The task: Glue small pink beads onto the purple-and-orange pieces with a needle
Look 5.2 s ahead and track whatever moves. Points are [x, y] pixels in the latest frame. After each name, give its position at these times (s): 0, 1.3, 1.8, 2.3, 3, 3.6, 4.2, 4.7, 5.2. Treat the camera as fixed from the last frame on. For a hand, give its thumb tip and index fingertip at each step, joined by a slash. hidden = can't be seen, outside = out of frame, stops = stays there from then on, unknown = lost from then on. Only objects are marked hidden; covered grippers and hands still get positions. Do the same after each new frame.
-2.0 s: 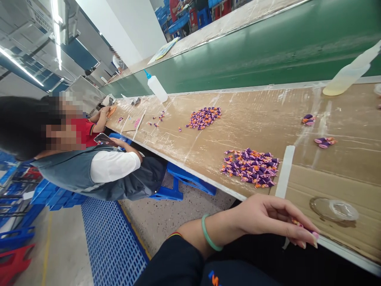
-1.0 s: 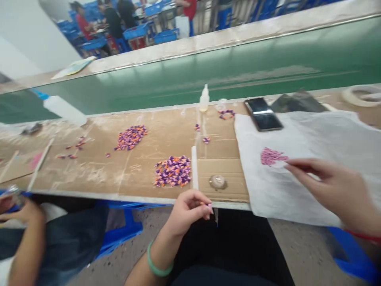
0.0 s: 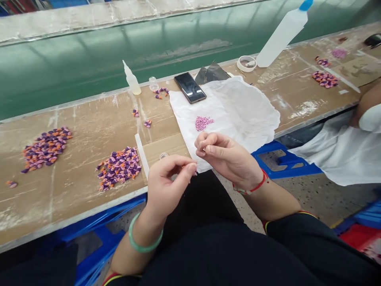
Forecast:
purple-and-orange piece: [195, 172] hidden hidden [162, 174] [155, 175] [150, 172] [153, 178] stops
small pink bead: [204, 149] [195, 168] [195, 168] [179, 162] [168, 160] [159, 158] [160, 174] [159, 180] [157, 178]
left hand: [196, 163]/[196, 169] [190, 169]/[194, 175] [188, 169]/[192, 176] [168, 175]/[165, 174] [159, 177]/[158, 176] [154, 173]/[152, 175] [155, 182]/[154, 184] stops
right hand: [205, 151]/[208, 149] [201, 167]/[202, 175] [200, 168]/[201, 175] [184, 161]/[186, 166] [168, 153]/[174, 157] [162, 158]/[167, 161] [163, 177]/[165, 178] [164, 176]/[165, 184] [162, 176]/[169, 184]

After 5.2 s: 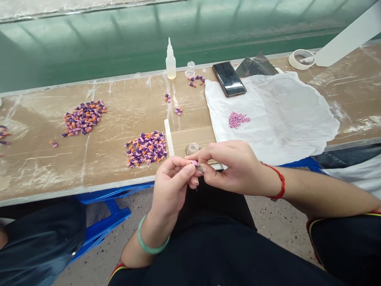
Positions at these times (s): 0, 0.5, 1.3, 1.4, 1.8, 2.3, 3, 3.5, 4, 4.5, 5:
purple-and-orange piece: hidden hidden hidden hidden hidden [168, 98] [172, 95] [173, 134] [185, 172] [194, 179] hidden
small pink bead: [196, 164] [202, 162] [206, 163] [196, 158] hidden hidden hidden hidden hidden hidden hidden
left hand: [200, 166]/[190, 169] [205, 169]/[198, 164] [202, 167]/[204, 163] [187, 162]/[190, 159] [158, 122]/[159, 121] [163, 100]/[166, 100] [171, 98]/[172, 96] [180, 139]/[174, 140] [189, 173]/[188, 175] [197, 175]/[193, 184] [222, 165]/[220, 172]
right hand: [201, 163]/[208, 173] [211, 161]/[210, 167] [220, 156]/[215, 163] [223, 151]/[217, 156] [240, 133]/[234, 139] [253, 129]/[245, 136] [272, 125]/[263, 128] [242, 130]/[240, 131] [242, 129]/[239, 132] [239, 127]/[237, 133] [242, 131]/[241, 139]

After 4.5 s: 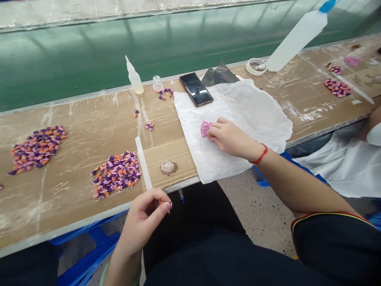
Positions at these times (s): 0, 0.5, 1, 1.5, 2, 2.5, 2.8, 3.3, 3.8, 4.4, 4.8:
purple-and-orange piece: [167, 204] hidden hidden hidden [173, 188] [162, 186] [159, 186] [148, 191] [154, 196] [154, 199] [155, 195]
small pink bead: hidden hidden [203, 176] [198, 183] [188, 177] [177, 179] [170, 180] [158, 182] [161, 193] [158, 198] [159, 195]
left hand: [169, 200]/[168, 210] [193, 185]/[193, 192] [202, 179]/[205, 186] [197, 185]/[196, 193] [182, 187]/[178, 188] [163, 188]/[165, 189] [161, 188]/[163, 188] [151, 195]/[150, 192] [158, 201]/[154, 195] [157, 203]/[152, 201] [158, 198]/[153, 197]
right hand: [211, 136]/[211, 141] [212, 143]/[213, 150] [209, 173]/[207, 183] [203, 181]/[206, 187] [192, 175]/[196, 185] [173, 161]/[178, 165] [168, 163]/[175, 166] [159, 180]/[167, 185] [165, 190]/[169, 196] [165, 193]/[167, 204] [164, 190]/[169, 200]

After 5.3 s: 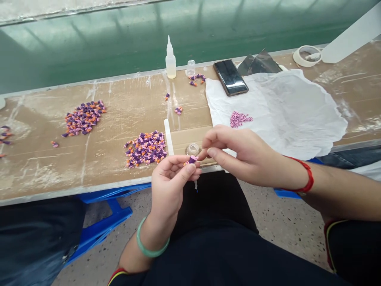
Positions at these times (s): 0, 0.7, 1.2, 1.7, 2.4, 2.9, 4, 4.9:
purple-and-orange piece: hidden hidden [178, 108] [178, 130] [199, 164] [233, 156] [235, 163] [231, 165]
left hand: [199, 164]/[190, 160] [165, 120]/[165, 120] [174, 110]/[178, 109] [186, 132]/[179, 134] [196, 162]/[201, 164] [236, 152]/[235, 159] [234, 157]/[238, 165] [242, 156]/[227, 166]
right hand: [211, 150]/[207, 154] [238, 130]/[235, 136] [261, 124]/[257, 130] [247, 126]/[246, 130] [238, 127]/[238, 133] [240, 147]/[246, 156] [247, 154]/[240, 163] [238, 155]/[240, 166]

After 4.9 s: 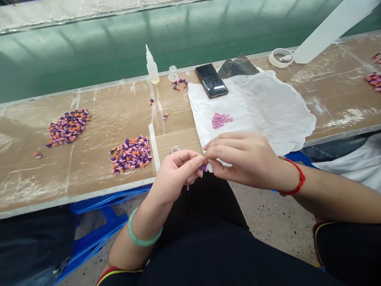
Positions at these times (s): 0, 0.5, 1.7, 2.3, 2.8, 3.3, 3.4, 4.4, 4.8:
purple-and-orange piece: [203, 167] hidden [167, 168] [156, 165] [164, 171] [164, 172] [164, 173] [163, 170] [168, 171]
small pink bead: hidden [205, 161] hidden [167, 159] [169, 169] [167, 172] [168, 172] [166, 169] [172, 170]
left hand: [210, 158]/[202, 168] [198, 161]/[201, 170] [170, 170]/[171, 170] [160, 169]/[154, 166] [167, 175]/[160, 171] [167, 178]/[161, 174] [168, 177]/[163, 174] [164, 174]/[162, 172] [171, 175]/[166, 173]
right hand: [209, 157]/[213, 167] [211, 158]/[211, 167] [180, 148]/[185, 148] [169, 157]/[174, 161] [174, 168]/[177, 173] [175, 172]/[180, 177] [175, 172]/[180, 178] [170, 168]/[172, 173] [177, 169]/[182, 176]

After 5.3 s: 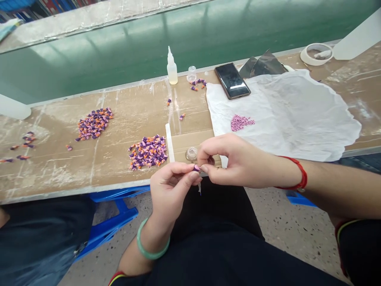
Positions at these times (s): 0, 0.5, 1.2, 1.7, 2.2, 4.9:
purple-and-orange piece: [169, 102] [169, 102] [167, 103] [162, 104] [175, 112] [199, 212]
left hand: [200, 172]/[195, 170] [154, 143]/[153, 144] [165, 103]/[167, 104] [159, 105]/[157, 105] [177, 119]/[176, 119] [206, 216]/[202, 207]
right hand: [204, 170]/[207, 175] [229, 140]/[236, 151] [278, 124]/[267, 138] [276, 119]/[265, 136] [267, 123]/[263, 131] unknown

